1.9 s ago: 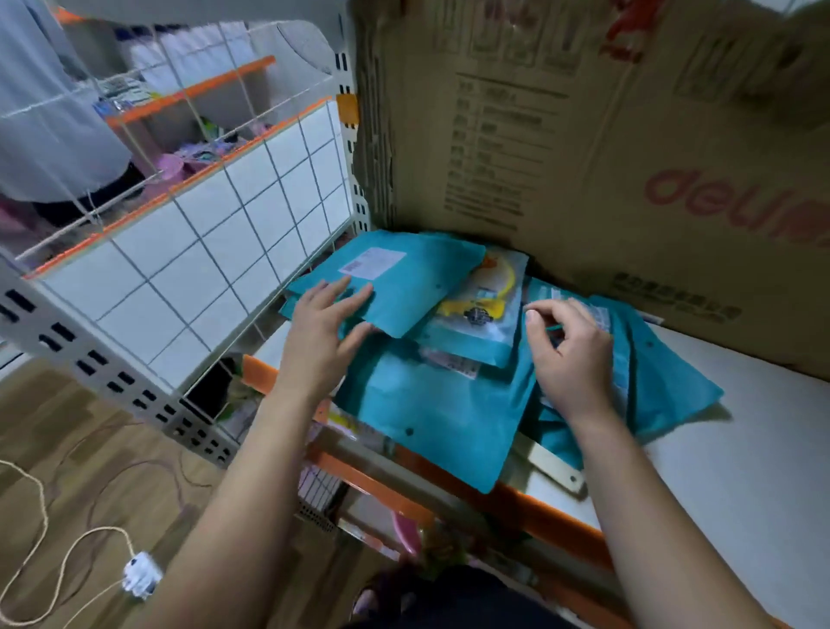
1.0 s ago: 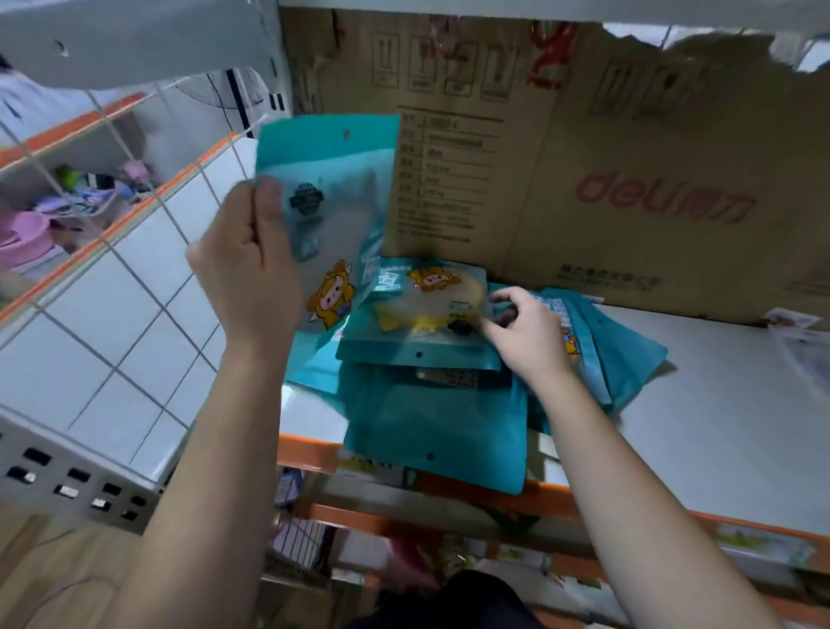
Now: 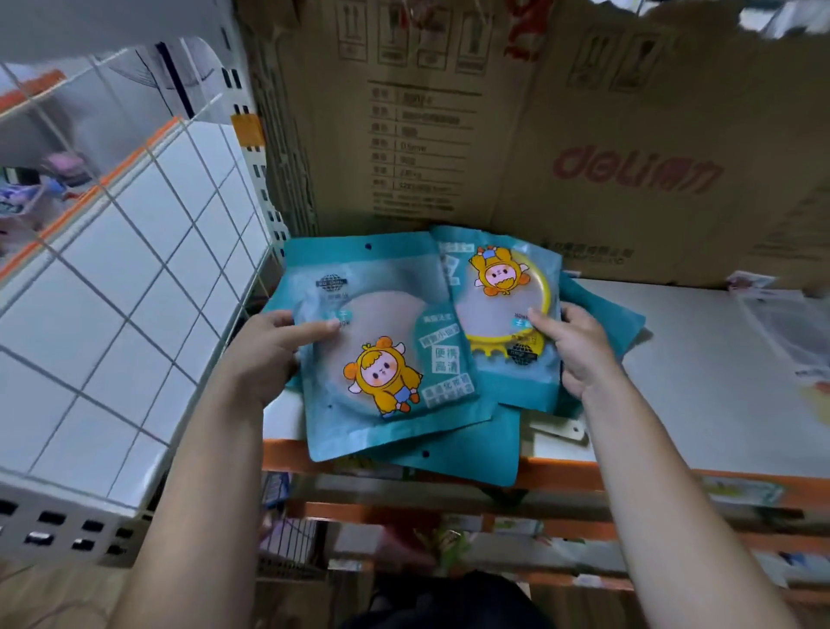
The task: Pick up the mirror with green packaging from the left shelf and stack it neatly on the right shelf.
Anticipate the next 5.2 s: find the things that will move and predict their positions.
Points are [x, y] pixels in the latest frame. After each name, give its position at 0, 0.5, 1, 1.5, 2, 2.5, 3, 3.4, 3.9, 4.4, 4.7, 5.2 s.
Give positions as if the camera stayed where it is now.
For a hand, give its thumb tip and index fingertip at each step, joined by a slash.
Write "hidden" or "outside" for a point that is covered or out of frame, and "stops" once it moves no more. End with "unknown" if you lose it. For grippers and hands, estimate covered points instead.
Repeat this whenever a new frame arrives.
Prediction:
teal mirror packet, pale rim: [383, 344] [494, 348] [748, 435] outside outside outside outside outside outside outside stops
teal mirror packet, yellow rim: [503, 318] [651, 393] outside outside outside outside outside outside outside outside outside outside
left hand: [341, 333]/[340, 323] [462, 296]/[468, 314] [800, 390]/[798, 400] outside outside outside outside outside outside outside outside outside
right hand: [525, 309]/[529, 306] [712, 391]/[701, 392] outside outside outside outside outside outside outside outside outside outside

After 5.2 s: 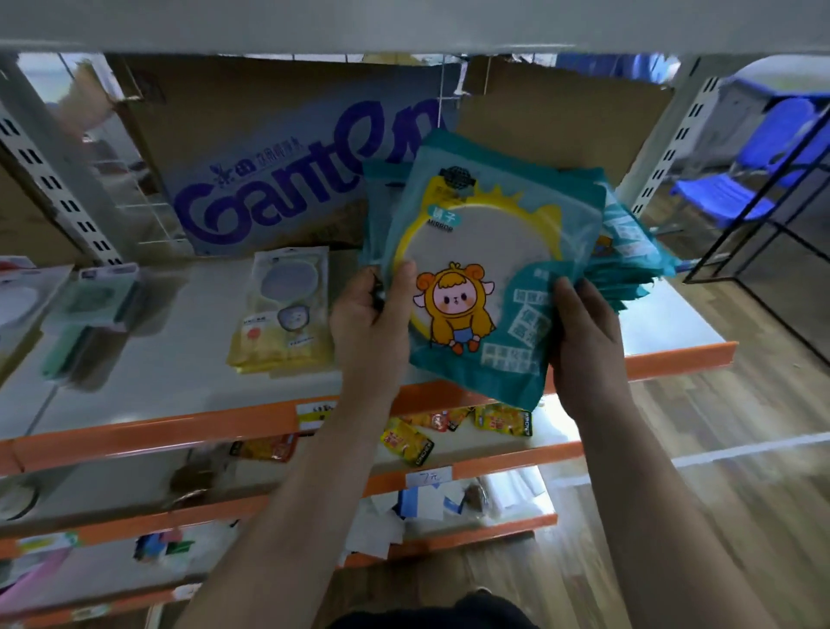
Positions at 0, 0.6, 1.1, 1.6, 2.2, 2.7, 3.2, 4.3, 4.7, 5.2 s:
teal mirror packet, yellow rim: [490, 266] [612, 206] [582, 220] [582, 219] [534, 224] stops
left hand: [405, 261]/[403, 297] [514, 328]/[503, 347] [489, 341]/[475, 353] [480, 344]/[471, 346] [201, 397]/[199, 395] outside outside outside outside outside
right hand: [553, 284]/[536, 277] [675, 211]/[659, 225] [620, 203]/[638, 193] [620, 208]/[621, 191] [288, 339]/[275, 326] outside outside outside outside outside

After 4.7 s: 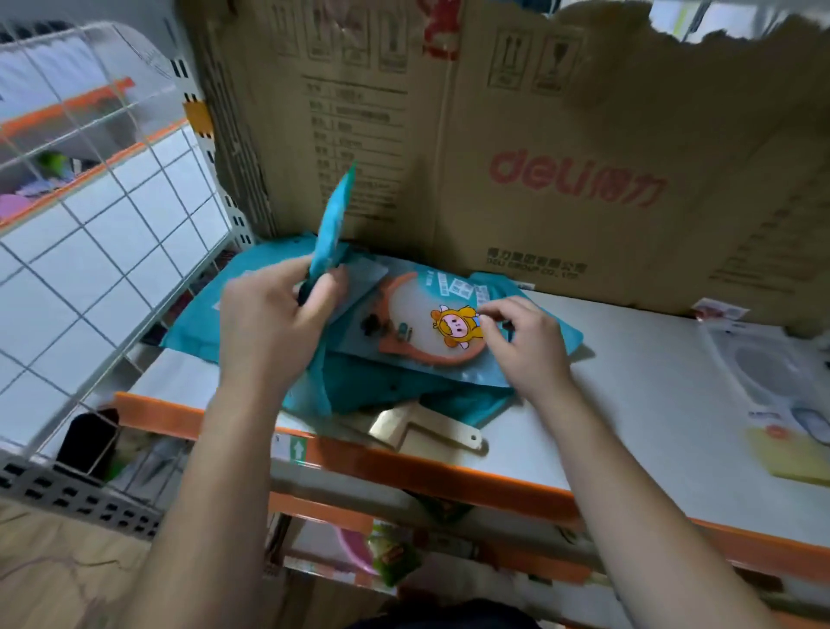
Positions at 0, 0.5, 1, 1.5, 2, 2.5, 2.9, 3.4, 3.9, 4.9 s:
teal mirror packet, orange rim: [324, 279] [227, 241] [235, 240] [366, 297] [636, 397] outside outside outside outside outside
teal mirror packet, orange rim: [425, 324] [428, 328] [448, 336] [526, 338] [805, 452] outside outside outside outside outside
left hand: [333, 268]/[315, 300] [195, 218]/[207, 229] [159, 230]/[184, 229] [294, 271]/[314, 278] [543, 343]/[556, 360] outside outside outside outside outside
right hand: [484, 318]/[478, 311] [424, 306]/[452, 278] [472, 299]/[494, 295] [592, 317]/[575, 326] outside outside outside outside outside outside

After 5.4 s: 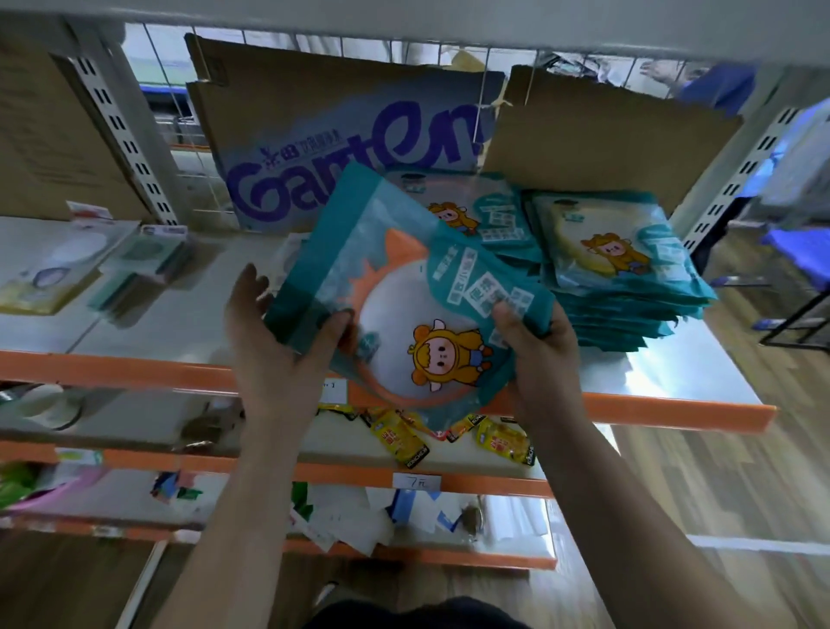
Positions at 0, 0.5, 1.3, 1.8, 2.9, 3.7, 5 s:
teal mirror packet, orange rim: [409, 305] [429, 247] [653, 223] [626, 230] [553, 224] stops
left hand: [342, 312]/[257, 270] [376, 300]/[374, 325] [590, 210]/[578, 239] [562, 206]/[552, 210] [231, 398]/[230, 388] outside outside
right hand: [499, 304]/[498, 297] [514, 318]/[518, 307] [628, 375]/[624, 382] [627, 377]/[627, 381] [328, 383]/[329, 380] outside outside

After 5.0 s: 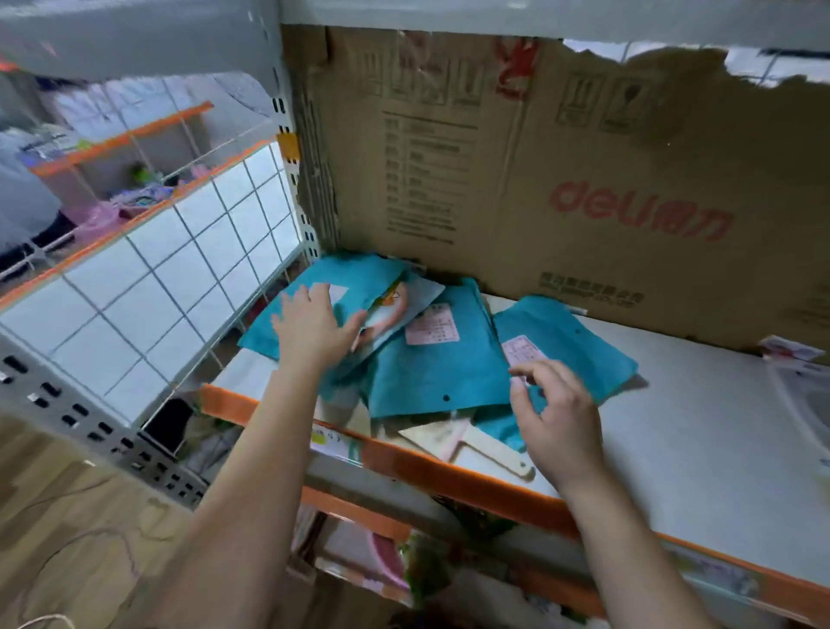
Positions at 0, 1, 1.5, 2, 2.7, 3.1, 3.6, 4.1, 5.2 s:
teal mirror packet, yellow rim: [331, 298] [242, 229] [212, 251] [284, 277] [588, 338] outside outside outside outside
teal mirror packet, orange rim: [392, 311] [392, 311] [358, 314] [448, 329] [723, 468] outside outside outside outside
left hand: [363, 311]/[326, 289] [213, 260]/[216, 258] [169, 277]/[184, 286] [238, 285]/[250, 290] [516, 322]/[522, 342] outside outside outside outside
right hand: [517, 379]/[512, 372] [414, 307]/[427, 329] [402, 307]/[407, 313] [497, 306]/[495, 305] [806, 452]/[820, 453] outside outside outside outside

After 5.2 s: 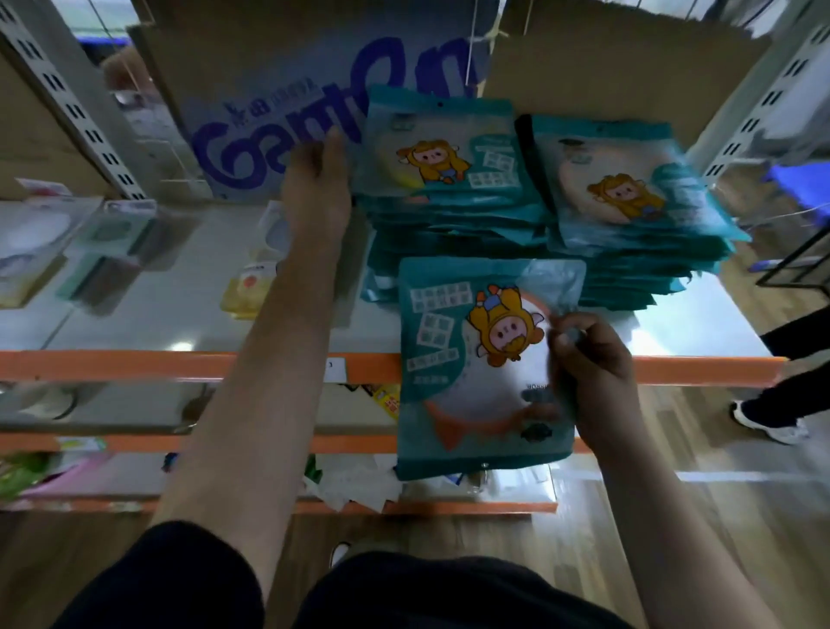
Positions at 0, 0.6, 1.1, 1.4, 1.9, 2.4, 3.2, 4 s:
teal mirror packet, orange rim: [488, 366] [469, 323] [409, 364] [421, 363] [481, 293] [663, 188] [619, 182] [653, 185]
left hand: [333, 127]/[347, 149] [382, 347]/[396, 332] [411, 288]/[433, 283] [443, 299]/[461, 282] [419, 216]/[418, 194] [496, 309]/[485, 311] [486, 314]/[471, 318] [399, 318]/[388, 320]
right hand: [553, 341]/[558, 338] [532, 356]/[559, 351] [462, 336]/[457, 300] [462, 335]/[474, 334] [550, 323]/[539, 316] [756, 179]/[729, 190] [688, 173]/[681, 164] [484, 277]/[476, 273]

